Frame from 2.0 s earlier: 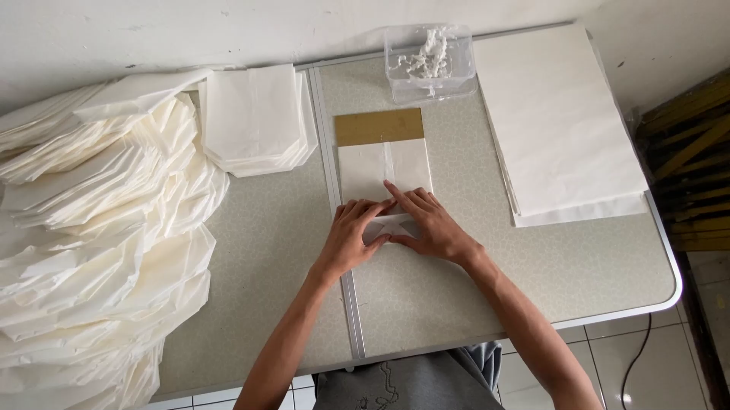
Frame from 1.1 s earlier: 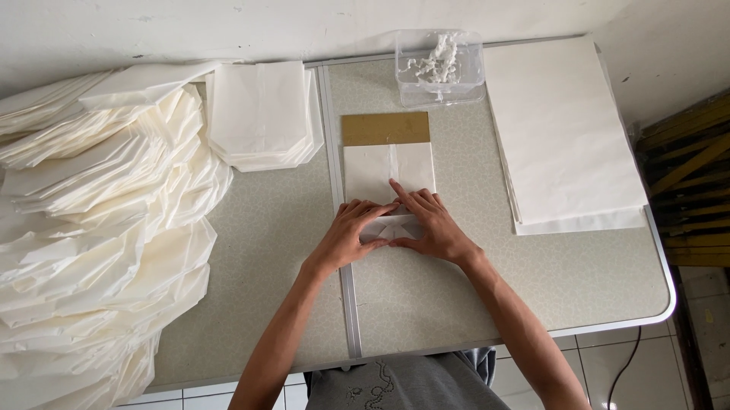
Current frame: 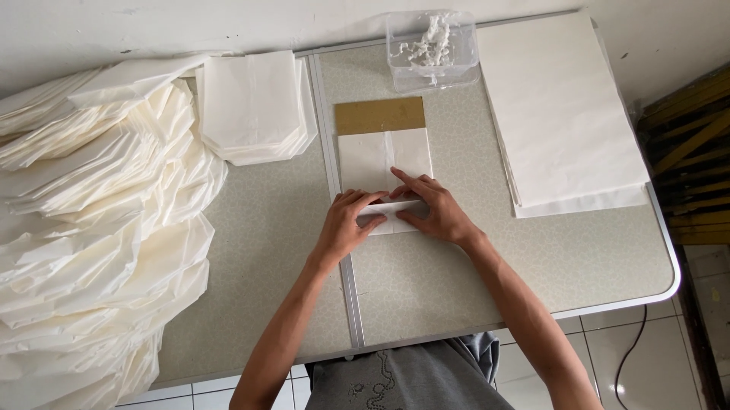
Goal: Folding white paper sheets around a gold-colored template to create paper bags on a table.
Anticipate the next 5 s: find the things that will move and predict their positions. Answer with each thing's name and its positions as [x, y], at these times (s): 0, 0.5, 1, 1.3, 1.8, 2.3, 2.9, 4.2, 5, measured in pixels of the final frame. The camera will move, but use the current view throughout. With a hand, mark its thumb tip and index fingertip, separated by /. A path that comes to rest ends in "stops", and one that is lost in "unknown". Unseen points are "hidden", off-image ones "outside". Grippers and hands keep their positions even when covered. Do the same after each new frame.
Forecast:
left hand: [388, 219]/[388, 192] [389, 213]/[390, 199] [387, 213]/[392, 200] [382, 214]/[390, 198] [384, 212]/[389, 194] [389, 210]/[390, 194] [391, 231]/[394, 192] [370, 227]/[378, 176] [381, 211]/[383, 200]
right hand: [398, 217]/[392, 169] [398, 214]/[390, 173] [397, 211]/[388, 173] [397, 210]/[388, 171] [398, 210]/[390, 170] [398, 210]/[390, 169] [411, 230]/[393, 180] [402, 209]/[394, 178] [399, 210]/[391, 180]

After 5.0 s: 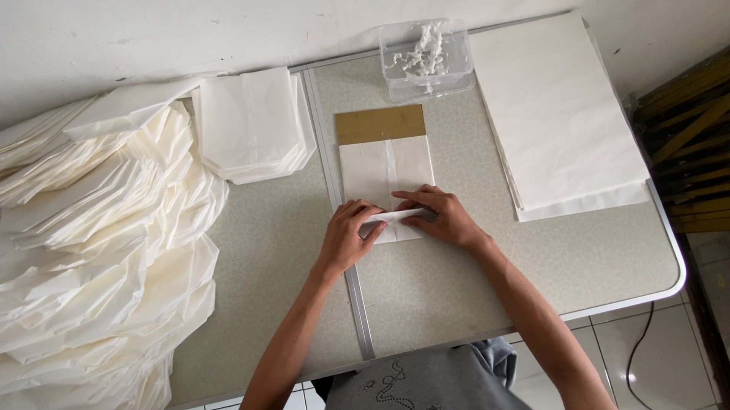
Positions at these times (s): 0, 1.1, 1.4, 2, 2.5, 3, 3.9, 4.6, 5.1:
white paper bag: [387, 179] [388, 176] [388, 176] [390, 184] [419, 184] [409, 179] [399, 183] stops
gold-colored template board: [380, 125] [380, 125] [380, 125] [380, 125] [349, 152] [345, 206] [337, 211] stops
left hand: [385, 223]/[386, 212] [393, 236]/[391, 226] [393, 242]/[391, 226] [387, 236]/[387, 240] [309, 200]/[301, 175] [341, 201]/[320, 177] [332, 195]/[325, 192] [340, 195]/[330, 193] [338, 199]/[330, 197]
right hand: [403, 222]/[394, 194] [403, 227]/[390, 198] [407, 227]/[396, 198] [391, 244]/[385, 233] [487, 213]/[494, 206] [470, 153]/[477, 130] [457, 159]/[477, 129] [460, 161]/[486, 133] [462, 162]/[496, 138]

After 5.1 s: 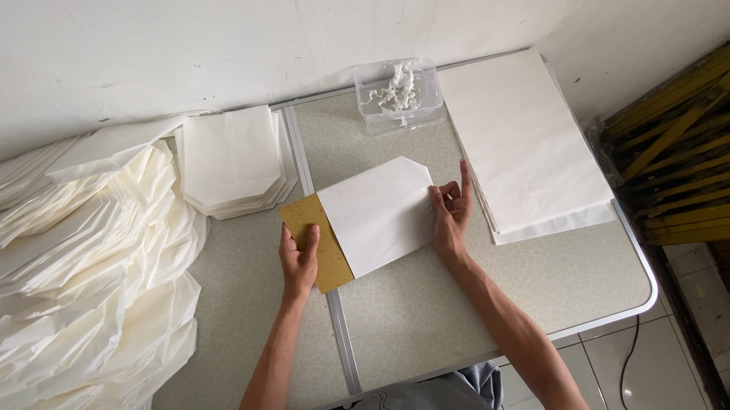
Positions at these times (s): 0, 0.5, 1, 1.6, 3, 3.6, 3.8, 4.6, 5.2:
white paper bag: [378, 214] [376, 213] [371, 219] [377, 219] [423, 192] [479, 138] [457, 137] [372, 193] [353, 204]
gold-colored template board: [324, 243] [320, 240] [308, 243] [311, 244] [320, 218] [317, 212] [348, 244] [359, 248] [396, 238]
left hand: [318, 229]/[310, 228] [315, 229]/[305, 223] [317, 230]/[296, 222] [326, 229]/[307, 221] [309, 230]/[294, 228] [275, 232]/[266, 241] [293, 246]/[294, 251] [327, 238]/[281, 208] [380, 270]/[385, 247]
right hand: [436, 189]/[466, 164] [433, 187]/[446, 162] [432, 195]/[434, 169] [435, 192]/[441, 166] [457, 182]/[485, 151] [510, 180]/[555, 170] [488, 179]/[530, 157] [382, 251]/[374, 210] [405, 214]/[411, 178]

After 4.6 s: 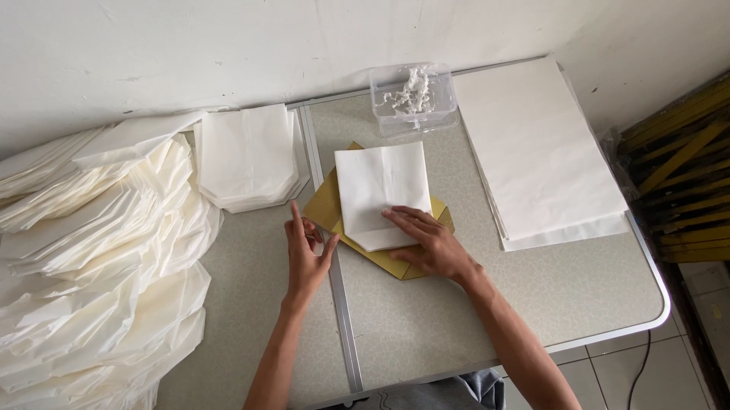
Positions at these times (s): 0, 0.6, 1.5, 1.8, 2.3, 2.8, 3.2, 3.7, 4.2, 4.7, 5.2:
white paper bag: [383, 194] [364, 204] [367, 194] [371, 190] [357, 191] [357, 192] [341, 205] [340, 213] stops
gold-colored template board: [367, 248] [405, 239] [392, 238] [395, 228] [397, 205] [399, 199] [381, 189] [354, 188] stops
left hand: [336, 237]/[293, 205] [387, 271]/[393, 248] [389, 267]/[382, 238] [386, 266]/[377, 236] [385, 263]/[371, 234] [385, 264]/[374, 237] [384, 265]/[374, 245] [387, 264]/[382, 248] stops
right hand: [391, 252]/[384, 211] [415, 216]/[423, 181] [398, 245]/[394, 208] [391, 247]/[390, 207] [378, 239]/[370, 198] [381, 243]/[377, 199] [383, 243]/[379, 198] [387, 245]/[382, 198] [389, 226]/[393, 184] [390, 198]/[395, 165] [386, 187]/[394, 160]

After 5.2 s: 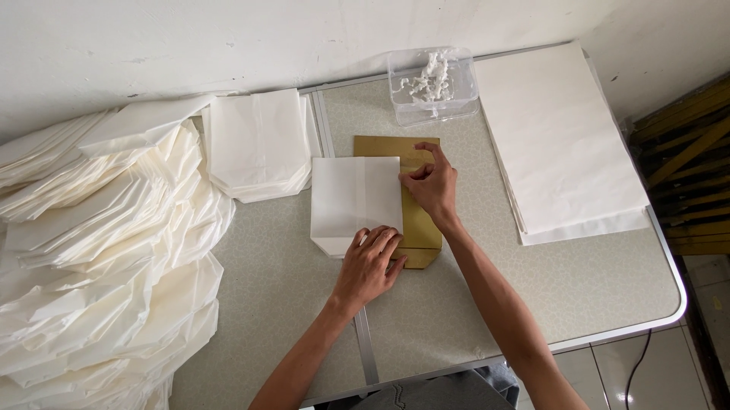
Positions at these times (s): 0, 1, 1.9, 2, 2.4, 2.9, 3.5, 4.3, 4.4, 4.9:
white paper bag: [356, 205] [358, 203] [368, 205] [369, 204] [366, 206] [368, 205] [373, 191] [369, 192] [368, 193] [398, 188]
left hand: [406, 256]/[402, 240] [403, 260]/[400, 244] [407, 262]/[403, 254] [407, 262]/[403, 255] [406, 262]/[403, 256] [404, 263]/[403, 255] [392, 246]/[389, 238] [393, 245]/[392, 239] [392, 245]/[396, 240] [380, 249]/[391, 246]
right hand: [406, 179]/[414, 151] [405, 221]/[396, 188] [410, 248]/[393, 210] [409, 245]/[396, 208] [416, 203]/[419, 178] [427, 176]/[430, 159] [411, 223]/[405, 200] [402, 236]/[397, 195] [402, 235]/[398, 191] [413, 225]/[407, 186]

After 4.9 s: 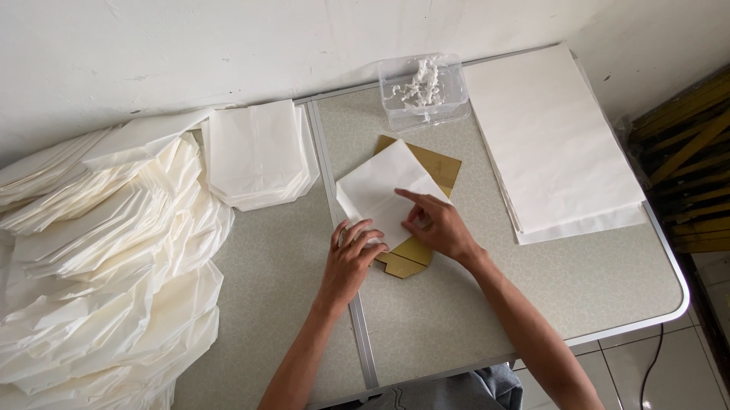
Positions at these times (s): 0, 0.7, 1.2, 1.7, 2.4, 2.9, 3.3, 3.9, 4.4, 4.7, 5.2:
left hand: [375, 252]/[385, 249] [373, 244]/[379, 238] [368, 244]/[376, 235] [370, 243]/[378, 237] [375, 242]/[373, 226] [374, 244]/[359, 227] [370, 248]/[359, 234] [367, 240]/[362, 226] [398, 252]/[392, 227] [397, 251]/[394, 227] [405, 269]/[404, 242]
right hand: [406, 227]/[398, 189] [378, 243]/[373, 213] [380, 242]/[376, 207] [409, 229]/[402, 191] [399, 236]/[367, 230] [391, 237]/[359, 226] [386, 240]/[358, 234] [437, 229]/[409, 209] [430, 231]/[405, 212] [456, 227]/[427, 210] [431, 236]/[408, 222]

